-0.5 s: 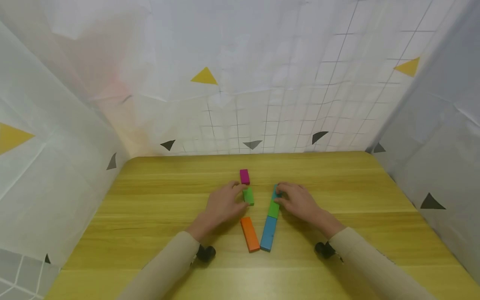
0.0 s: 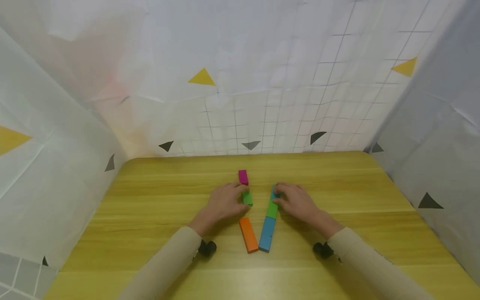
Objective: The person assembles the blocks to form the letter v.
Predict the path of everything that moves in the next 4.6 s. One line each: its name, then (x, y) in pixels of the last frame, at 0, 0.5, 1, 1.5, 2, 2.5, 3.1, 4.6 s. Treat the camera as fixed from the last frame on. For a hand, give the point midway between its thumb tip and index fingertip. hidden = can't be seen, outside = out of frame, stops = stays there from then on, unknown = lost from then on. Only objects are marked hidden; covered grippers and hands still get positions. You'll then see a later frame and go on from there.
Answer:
green rectangular block: (247, 197) (247, 198) (247, 198) (243, 198) (240, 200) (240, 204) (240, 208) (242, 210)
left hand: (254, 198) (252, 199) (252, 199) (249, 199) (246, 202) (245, 207) (245, 211) (249, 215)

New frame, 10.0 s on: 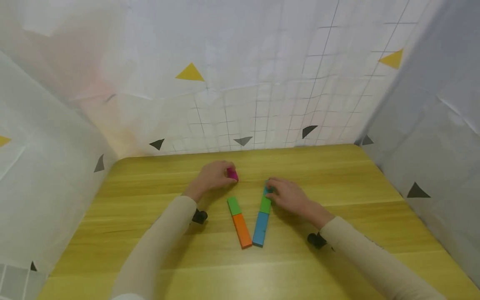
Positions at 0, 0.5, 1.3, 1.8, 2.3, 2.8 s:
magenta rectangular block: (233, 175) (230, 176) (227, 183) (228, 188) stops
left hand: (240, 178) (237, 180) (235, 188) (236, 192) stops

